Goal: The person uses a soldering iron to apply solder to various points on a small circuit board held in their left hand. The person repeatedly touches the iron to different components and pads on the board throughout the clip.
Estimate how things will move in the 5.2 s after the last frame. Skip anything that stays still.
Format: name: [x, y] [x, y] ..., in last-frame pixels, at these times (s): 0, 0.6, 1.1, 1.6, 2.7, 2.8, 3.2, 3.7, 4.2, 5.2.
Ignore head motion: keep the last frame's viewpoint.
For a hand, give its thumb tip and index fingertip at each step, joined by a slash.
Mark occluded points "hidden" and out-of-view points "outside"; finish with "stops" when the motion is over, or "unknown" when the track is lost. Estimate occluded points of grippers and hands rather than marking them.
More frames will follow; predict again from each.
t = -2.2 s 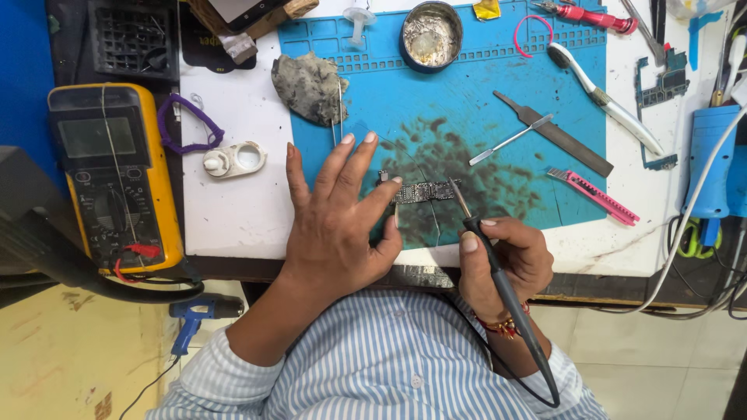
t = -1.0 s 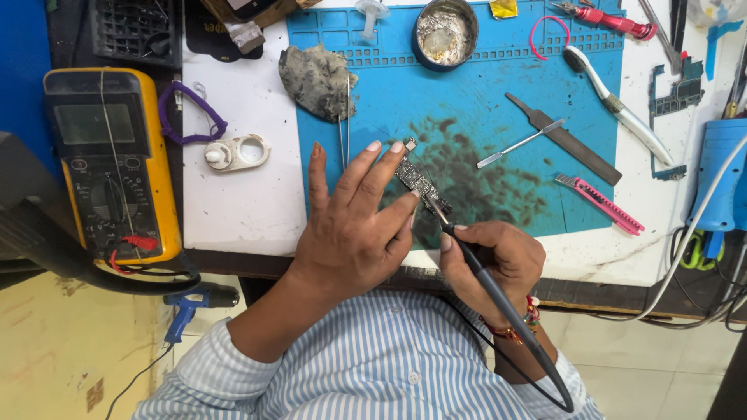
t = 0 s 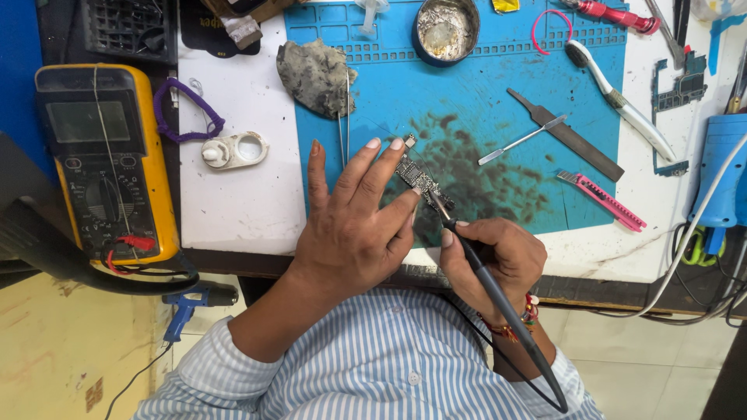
left hand: [412, 218]/[411, 197] [413, 218]/[411, 197] [413, 219]/[411, 198] [413, 220]/[410, 198] [409, 225]/[403, 180] [416, 226]/[403, 179] [414, 231]/[402, 192] stops
right hand: [450, 232]/[465, 230] [449, 233]/[466, 231] [449, 233]/[465, 231] [448, 236]/[465, 233] [456, 239]/[474, 208] [477, 238]/[497, 208] [451, 241]/[466, 234] [446, 239]/[465, 235] stops

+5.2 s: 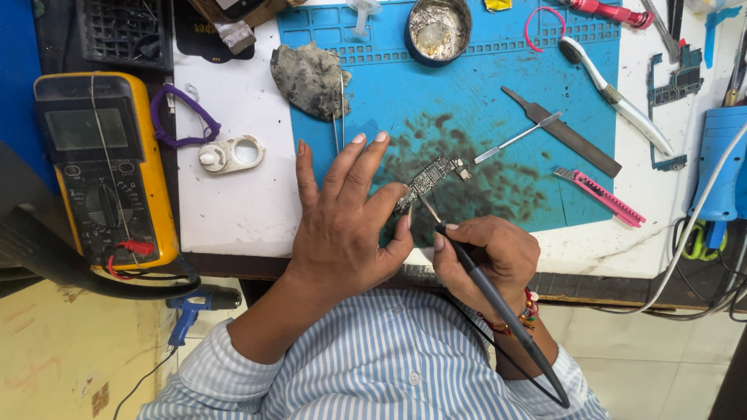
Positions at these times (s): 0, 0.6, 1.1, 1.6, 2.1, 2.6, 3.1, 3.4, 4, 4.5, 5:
black soldering iron: [487, 288] [488, 287] [486, 288] [487, 286] [486, 286] [487, 288] [488, 288] [527, 289] [502, 317] [503, 296] [488, 288]
right hand: [441, 236]/[457, 231] [440, 237]/[456, 230] [439, 236]/[455, 229] [438, 236]/[452, 226] [439, 235]/[453, 227] [439, 236]/[456, 230] [443, 237]/[458, 231] [493, 228]/[505, 226] [492, 271]/[485, 253] [460, 244]/[473, 232] [441, 236]/[459, 230]

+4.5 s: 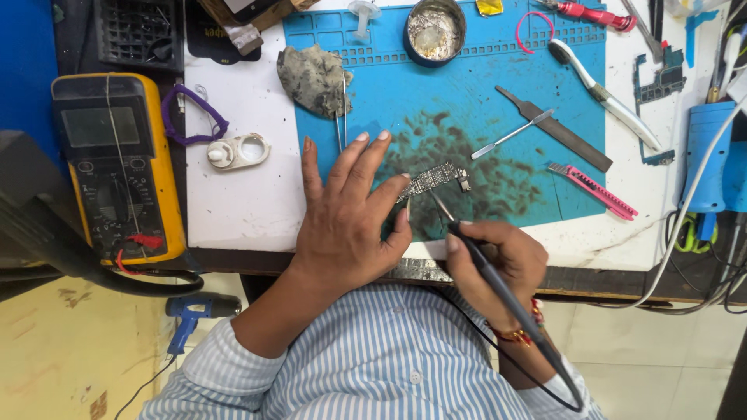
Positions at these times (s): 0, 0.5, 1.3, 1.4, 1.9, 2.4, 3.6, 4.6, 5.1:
black soldering iron: [498, 286] [483, 278] [483, 277] [482, 278] [493, 277] [494, 281] [485, 279] stops
small dark circuit board: [428, 178] [428, 178] [429, 177] [428, 178] [424, 173] [418, 170] [412, 187] stops
left hand: [406, 215]/[401, 181] [405, 214]/[401, 178] [405, 213]/[401, 180] [406, 214]/[401, 180] [414, 224]/[395, 201] [405, 218]/[427, 167] [407, 213]/[402, 196] stops
right hand: [456, 236]/[469, 224] [438, 229]/[456, 222] [439, 227]/[456, 222] [439, 227]/[455, 222] [458, 227]/[475, 219] [459, 229]/[474, 223] [443, 233]/[457, 230] stops

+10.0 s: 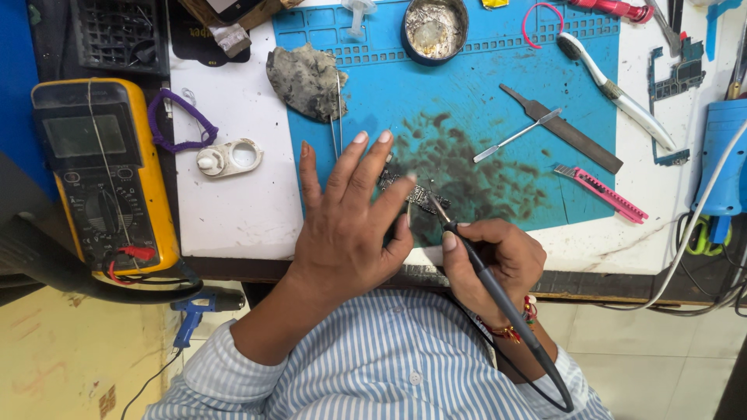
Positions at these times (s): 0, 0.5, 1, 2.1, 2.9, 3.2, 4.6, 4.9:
black soldering iron: [496, 287] [491, 284] [486, 281] [481, 279] stops
left hand: [406, 219]/[403, 183] [408, 217]/[384, 193] stops
right hand: [451, 232]/[466, 228] [445, 233]/[460, 228] [439, 232]/[456, 226] [436, 231]/[452, 223] [434, 232]/[449, 223] stops

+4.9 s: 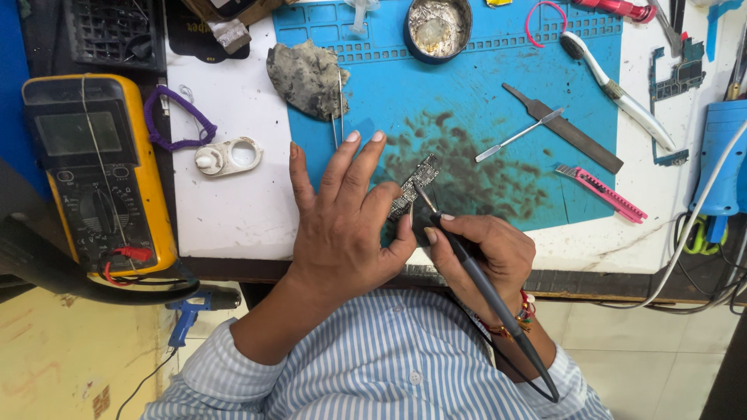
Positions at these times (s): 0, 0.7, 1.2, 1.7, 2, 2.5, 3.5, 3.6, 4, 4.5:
black soldering iron: [480, 279] [480, 279] [482, 279] [482, 280] [482, 280] [498, 286] [586, 315] [545, 306] [498, 293] [490, 289]
small dark circuit board: [411, 188] [410, 188] [410, 188] [411, 188] [411, 188] [413, 187] [440, 204] [437, 203] [429, 200] [430, 197]
left hand: [407, 218]/[389, 193] [408, 218]/[388, 193] [406, 218]/[388, 194] [407, 218]/[388, 193] [407, 218]/[388, 193] [408, 218]/[389, 191] [420, 232]/[413, 172] [420, 230]/[415, 171] [418, 227]/[403, 185] [422, 229]/[410, 183]
right hand: [432, 232]/[447, 221] [433, 232]/[449, 222] [432, 232]/[448, 221] [434, 232]/[449, 223] [435, 232]/[449, 223] [454, 232]/[468, 225] [526, 246]/[535, 244] [496, 242]/[509, 233] [451, 237]/[467, 233] [444, 238]/[462, 232]

